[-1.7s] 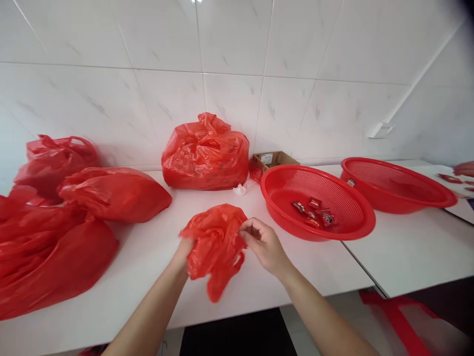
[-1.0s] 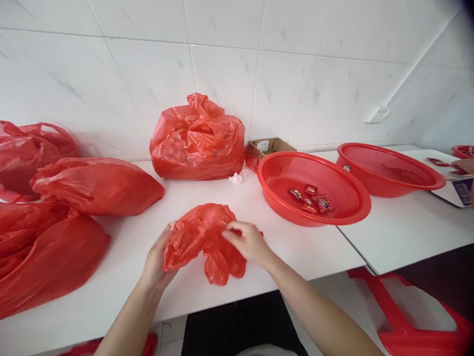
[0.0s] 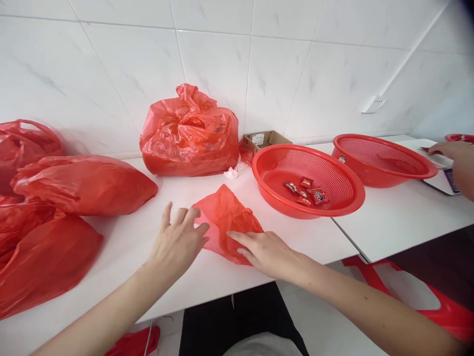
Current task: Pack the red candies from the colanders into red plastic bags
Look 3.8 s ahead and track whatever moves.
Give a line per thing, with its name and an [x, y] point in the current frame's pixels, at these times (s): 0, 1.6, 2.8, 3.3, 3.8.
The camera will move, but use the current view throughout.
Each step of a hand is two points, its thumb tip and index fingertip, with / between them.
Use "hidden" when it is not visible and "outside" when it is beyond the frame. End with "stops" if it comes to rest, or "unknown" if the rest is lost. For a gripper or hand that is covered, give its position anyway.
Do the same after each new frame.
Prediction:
small red plastic bag: [226, 222] [220, 230] [245, 245] [240, 246] [241, 249]
handful of red wrapped candies: [308, 191] [307, 190] [247, 233] [244, 242] [244, 242]
left hand: [207, 240]/[210, 238] [188, 238]/[188, 215] [215, 226]/[213, 208] [206, 237]/[204, 216] [210, 234]/[208, 214]
right hand: [241, 249]/[228, 233] [300, 186]/[296, 171] [267, 233]/[246, 243] [277, 187]/[271, 175] [293, 191]/[293, 189]

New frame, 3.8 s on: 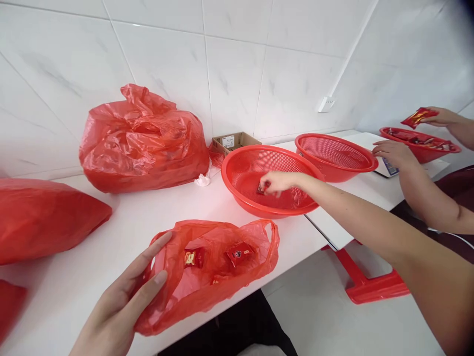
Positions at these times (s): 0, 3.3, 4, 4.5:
small red plastic bag: [210, 271] [156, 301] [97, 278] [122, 247]
left hand: [166, 265]/[168, 236] outside [124, 151]/[136, 191] [143, 203]/[156, 210]
right hand: [264, 193]/[264, 190] [212, 125]/[206, 108] [89, 165]/[92, 153] [140, 172]/[128, 180]

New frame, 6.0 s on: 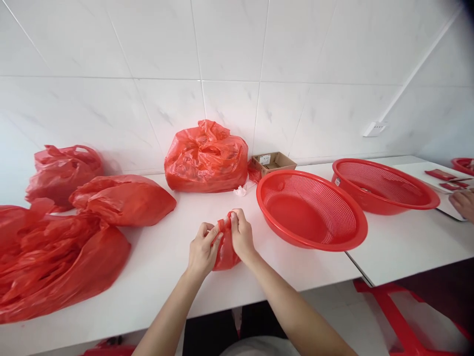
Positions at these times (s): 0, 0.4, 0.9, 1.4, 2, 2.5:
small red plastic bag: [225, 247] [226, 250] [226, 258] [219, 251] [222, 257] [220, 247]
left hand: [217, 234]/[223, 223] [207, 250]/[213, 236] [210, 255]/[217, 241] [195, 251]/[209, 259] [228, 237]/[232, 237] [216, 227]/[222, 223]
right hand: [234, 213]/[230, 219] [235, 221]/[234, 227] [234, 233]/[232, 238] [240, 219]/[245, 229] [207, 226]/[215, 229] [234, 218]/[235, 214]

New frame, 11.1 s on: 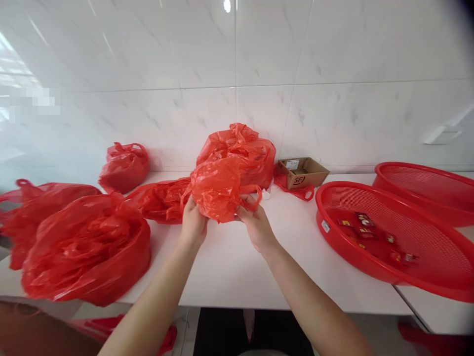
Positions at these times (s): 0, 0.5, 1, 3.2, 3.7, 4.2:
small red plastic bag: [220, 188] [275, 215] [281, 247] [294, 270] [308, 306] [279, 270]
red and yellow wrapped candy: [355, 242] [355, 242] [355, 242] hidden [302, 245] [303, 268]
left hand: [203, 181]/[197, 184] [242, 214]/[236, 206] [242, 238]/[242, 232] [269, 253]/[257, 236] [261, 228]/[260, 226] [265, 217]/[259, 216]
right hand: [225, 206]/[224, 191] [278, 230]/[275, 218] [298, 252]/[304, 226] unknown

